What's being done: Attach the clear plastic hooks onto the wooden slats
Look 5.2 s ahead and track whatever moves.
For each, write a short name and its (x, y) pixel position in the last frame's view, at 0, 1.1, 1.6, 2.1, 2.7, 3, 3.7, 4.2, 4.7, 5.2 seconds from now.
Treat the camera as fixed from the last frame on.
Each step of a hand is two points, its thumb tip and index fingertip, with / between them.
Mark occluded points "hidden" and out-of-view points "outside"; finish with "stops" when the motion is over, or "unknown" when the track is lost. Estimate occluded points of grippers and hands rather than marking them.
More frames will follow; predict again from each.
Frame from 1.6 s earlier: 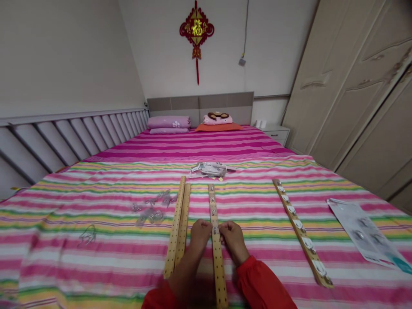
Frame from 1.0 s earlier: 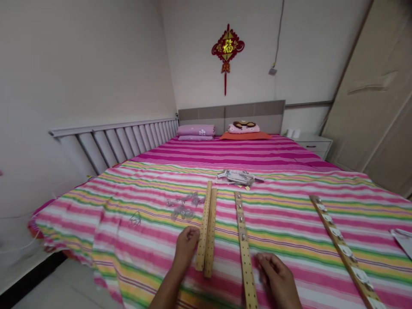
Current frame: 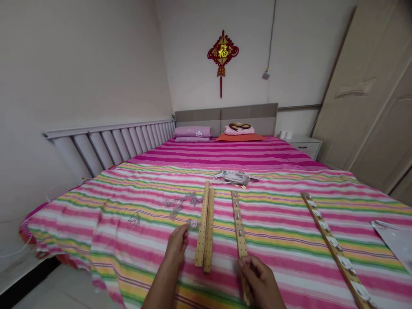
clear plastic hook: (192, 224) (190, 225) (191, 228) (187, 223) (204, 237) (223, 248) outside (250, 269) (246, 252) (244, 250)
left hand: (189, 225)/(187, 228) (188, 225)/(190, 223) (179, 222)/(180, 221) (179, 224)/(179, 222) (196, 246)/(200, 239) (213, 260)/(220, 253) (250, 300)/(262, 305) (246, 262)/(241, 264) (242, 247)/(240, 250) (240, 244)/(237, 245)
right hand: (240, 260)/(241, 270) (194, 227)/(194, 223) (193, 225)/(192, 229) (192, 221)/(194, 221) (215, 235)/(212, 247) (240, 248)/(240, 249) (260, 293)/(260, 302) (256, 261)/(256, 269) (248, 244)/(250, 250) (246, 240)/(249, 248)

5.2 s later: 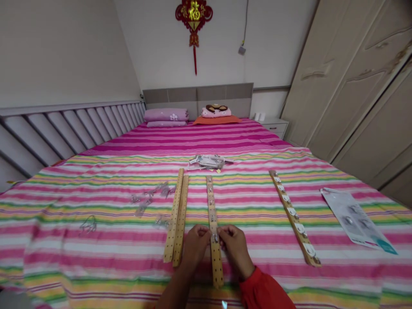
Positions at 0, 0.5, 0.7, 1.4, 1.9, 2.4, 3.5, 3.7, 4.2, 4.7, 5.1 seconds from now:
clear plastic hook: (161, 221) (161, 221) (161, 221) (165, 225) (160, 220) (140, 211) (205, 263) (209, 268) (223, 288) (223, 292) (221, 303)
left hand: (212, 231)/(209, 232) (211, 232)/(209, 233) (211, 232)/(209, 234) (165, 234)/(171, 220) (165, 222)/(163, 213) (136, 214)/(145, 211) (209, 272)/(206, 257) (210, 279)/(214, 259) (228, 296)/(233, 283) (222, 285)/(223, 278) (217, 292)/(215, 284)
right hand: (217, 227)/(220, 233) (217, 228)/(220, 233) (217, 228)/(220, 231) (223, 228)/(224, 235) (223, 229)/(224, 236) (225, 230)/(226, 233) (220, 266)/(215, 260) (227, 266)/(222, 262) (230, 276)/(230, 282) (224, 286)/(221, 288) (228, 298)/(226, 301)

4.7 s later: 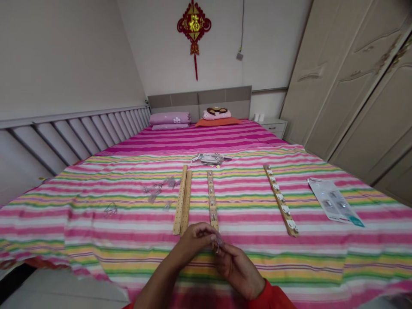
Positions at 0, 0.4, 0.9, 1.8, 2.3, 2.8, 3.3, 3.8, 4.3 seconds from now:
perforated wooden slat: (213, 207) (213, 207) (213, 207) (213, 207) (213, 207) (213, 209) (212, 208) (217, 208) (258, 203)
clear plastic hook: (218, 243) (217, 253) (215, 236) (215, 235) (215, 237) (218, 236) stops
left hand: (217, 237)/(218, 236) (214, 248)/(213, 246) (214, 231)/(210, 231) (214, 230)/(210, 230) (212, 231)/(209, 230) (213, 223)/(209, 231) (214, 224)/(209, 232) (211, 220)/(209, 231) (211, 223)/(207, 233)
right hand: (219, 242)/(218, 246) (222, 249)/(222, 256) (218, 232)/(219, 239) (216, 230)/(222, 238) (217, 231)/(222, 238) (216, 243)/(216, 248) (215, 245)/(215, 246) (224, 243)/(223, 243) (266, 239)/(265, 238)

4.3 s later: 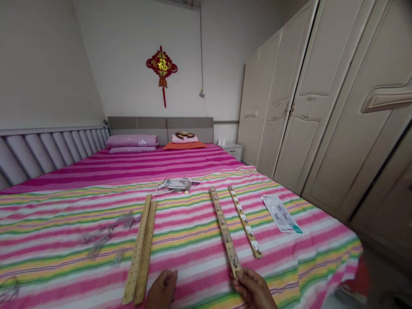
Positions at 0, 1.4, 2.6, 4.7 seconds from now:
perforated wooden slat: (225, 231) (241, 223) stops
clear plastic hook: (120, 257) (120, 257) (120, 257) (129, 248)
left hand: (178, 269)/(173, 286) (178, 271)/(172, 287) (125, 298)/(125, 293) (125, 255)/(129, 253)
right hand: (236, 273)/(235, 271) (254, 258)/(256, 259) (155, 303)/outside (180, 271)/(181, 278)

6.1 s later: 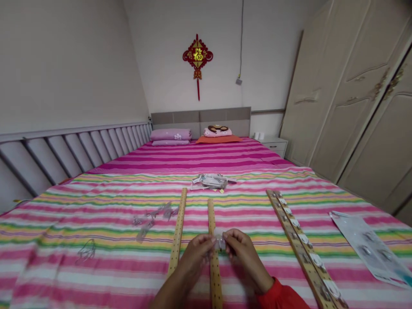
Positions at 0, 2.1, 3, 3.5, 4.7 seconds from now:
clear plastic hook: (220, 243) (211, 206) stops
clear plastic hook: hidden hidden (161, 215) (161, 240) (206, 265)
right hand: (223, 232)/(226, 241) (213, 200)/(216, 206) (222, 234)/(224, 242) (194, 258)/(198, 265) (211, 263)/(214, 270)

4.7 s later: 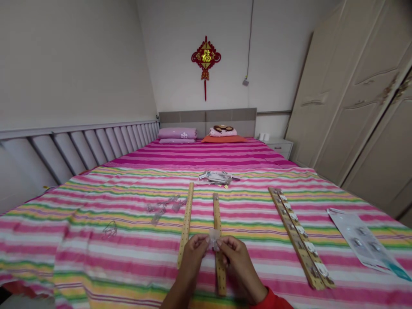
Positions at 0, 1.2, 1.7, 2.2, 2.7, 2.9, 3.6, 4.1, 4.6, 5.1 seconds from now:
clear plastic hook: (214, 240) (217, 208) stops
clear plastic hook: hidden hidden hidden (176, 206) (179, 202) (180, 200) (170, 204) (170, 212) (184, 221) (203, 237)
left hand: (211, 238)/(209, 240) (214, 207)/(213, 208) (213, 208)/(211, 207) (215, 208)/(214, 210) (186, 200)/(185, 202) (186, 199)/(185, 202) (167, 205)/(168, 202) (166, 216)/(167, 213) (181, 221)/(178, 221) (201, 230)/(201, 236)
right hand: (218, 239)/(219, 246) (221, 205)/(224, 209) (220, 206)/(222, 210) (220, 205)/(223, 210) (224, 215)/(225, 222) (223, 215)/(224, 222) (225, 216)/(225, 223) (224, 215)/(228, 224) (197, 232)/(198, 231) (212, 240)/(206, 241)

